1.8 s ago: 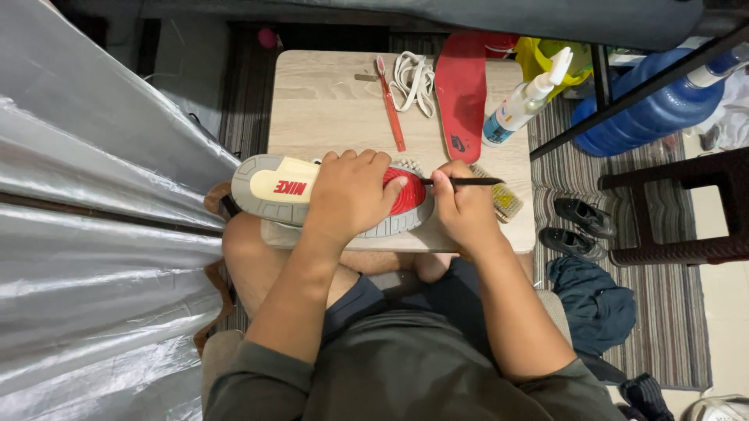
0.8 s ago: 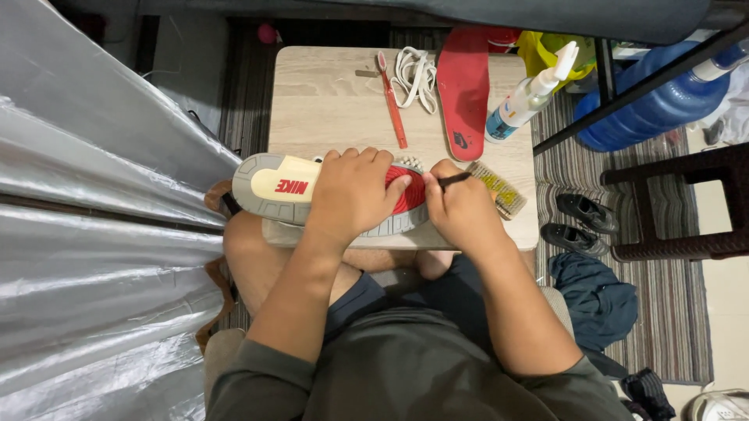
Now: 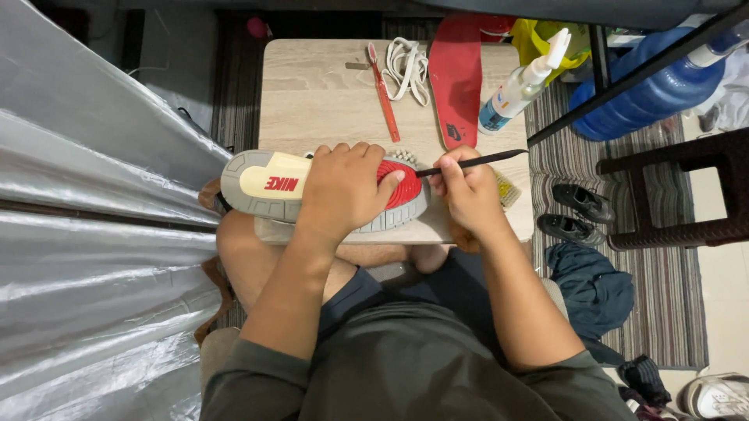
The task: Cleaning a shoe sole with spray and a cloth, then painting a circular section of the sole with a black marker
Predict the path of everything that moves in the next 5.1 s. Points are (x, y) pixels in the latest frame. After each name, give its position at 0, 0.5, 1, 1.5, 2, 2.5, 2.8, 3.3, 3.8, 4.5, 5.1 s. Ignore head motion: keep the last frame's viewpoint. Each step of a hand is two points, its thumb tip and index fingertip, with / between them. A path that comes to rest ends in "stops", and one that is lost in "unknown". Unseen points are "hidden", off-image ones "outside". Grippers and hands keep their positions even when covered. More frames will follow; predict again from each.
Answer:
thin black marker tool: (470, 161) (474, 173) (473, 175) (468, 167) (456, 160) (460, 167) (455, 174) (458, 183) (461, 180) (465, 184) (470, 176)
right hand: (448, 156)/(438, 168) (453, 166)/(442, 175) (448, 169)/(439, 180) (443, 160)/(435, 171) (429, 157)/(430, 169) (428, 168)/(432, 182) (431, 164)/(432, 178) (432, 174)/(430, 185) (432, 172)/(433, 185) (439, 172)/(434, 181) (443, 170)/(437, 181)

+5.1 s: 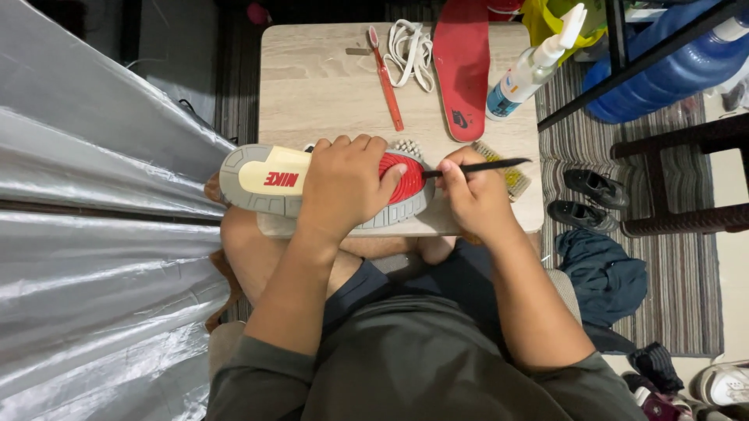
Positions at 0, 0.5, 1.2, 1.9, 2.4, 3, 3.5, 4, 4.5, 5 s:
thin black marker tool: (476, 167) (476, 172) (455, 169) (478, 155) (479, 155) (482, 161) (477, 189) (473, 195) (464, 200) (448, 171)
right hand: (447, 162)/(442, 173) (446, 165)/(440, 178) (424, 166)/(428, 173) (445, 156)/(442, 165) (448, 155)/(443, 165) (450, 161)/(445, 173) (445, 174)/(440, 188) (444, 178)/(434, 196) (440, 178)/(437, 195) (422, 171)/(431, 173)

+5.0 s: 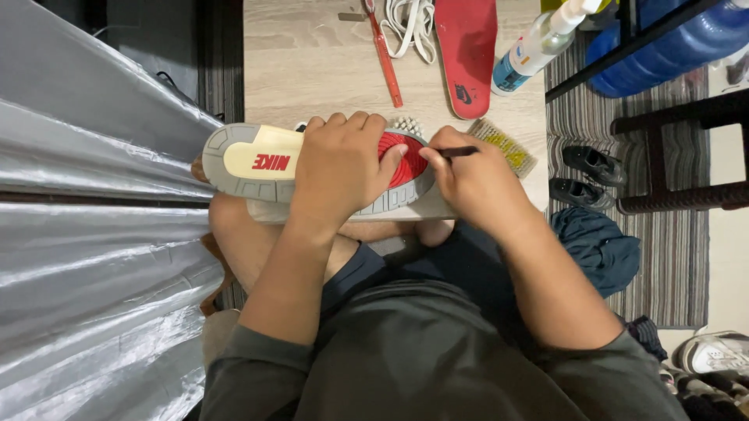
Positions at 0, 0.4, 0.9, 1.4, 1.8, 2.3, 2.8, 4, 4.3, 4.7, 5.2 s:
thin black marker tool: (452, 152) (425, 167) (474, 153) (510, 147) (484, 125) (467, 140) (455, 160) (455, 143) (446, 141) (455, 145) (455, 146)
right hand: (424, 151)/(433, 154) (427, 175)/(424, 165) (439, 148)/(437, 153) (476, 144)/(475, 142) (461, 132)/(455, 129) (444, 145)/(436, 139) (433, 161)/(433, 156) (438, 156)/(433, 154) (434, 149)/(425, 149) (434, 166)/(434, 165) (437, 161)/(438, 162)

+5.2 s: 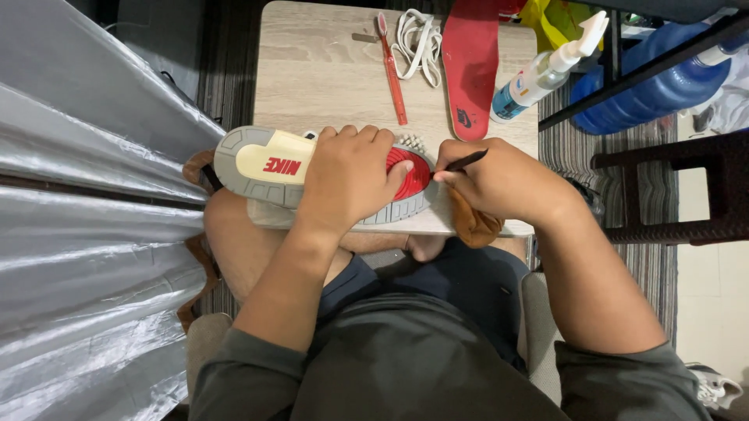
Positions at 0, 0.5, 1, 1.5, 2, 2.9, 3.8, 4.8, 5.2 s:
thin black marker tool: (461, 163) (460, 152) (461, 155) (462, 151) (466, 150) (474, 148) (474, 163) (479, 151) (476, 161)
right hand: (443, 176)/(443, 176) (442, 169)/(441, 164) (437, 173)/(439, 172) (437, 172)/(438, 171) (436, 174)/(433, 178) (441, 157)/(440, 156) (443, 162)/(443, 163) (446, 149)/(442, 157) (445, 157)/(443, 164)

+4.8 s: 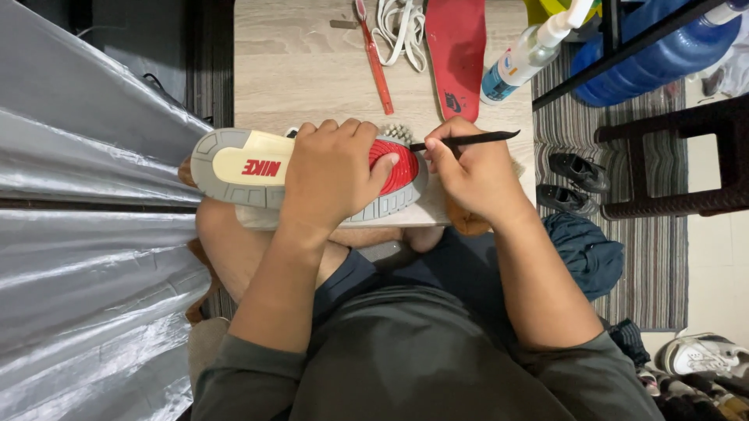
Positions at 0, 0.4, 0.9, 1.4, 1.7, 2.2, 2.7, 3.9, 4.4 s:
thin black marker tool: (466, 139) (464, 150) (464, 161) (456, 161) (436, 164) (445, 155) (448, 163) (475, 157) (475, 153)
right hand: (431, 140)/(428, 148) (431, 148)/(429, 156) (430, 159)/(429, 168) (426, 155)/(423, 159) (413, 159)/(416, 165) (420, 159)/(422, 161) (421, 163)/(421, 166) (444, 154)/(436, 164) (443, 152)/(435, 160)

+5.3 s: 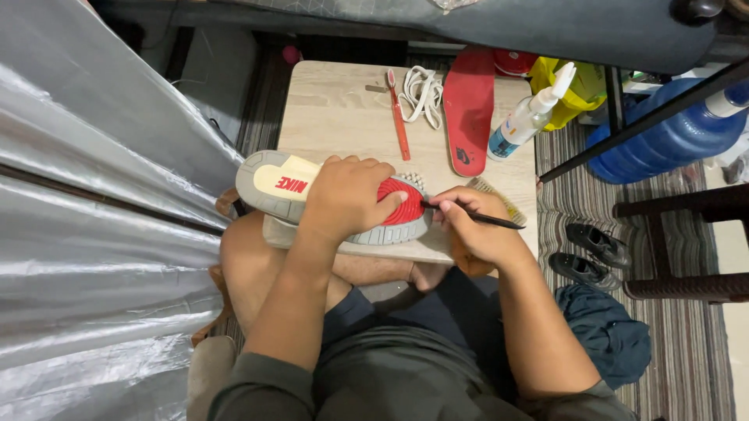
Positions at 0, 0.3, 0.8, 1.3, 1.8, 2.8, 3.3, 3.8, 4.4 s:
thin black marker tool: (473, 215) (472, 217) (471, 230) (467, 209) (486, 212) (469, 218) stops
right hand: (446, 202)/(431, 204) (440, 202)/(437, 212) (426, 227)/(430, 214) (437, 218)/(426, 213) (448, 214)/(449, 212) (438, 213)/(441, 218) (435, 219)/(438, 222) (439, 214)/(442, 215) (434, 217)/(438, 214)

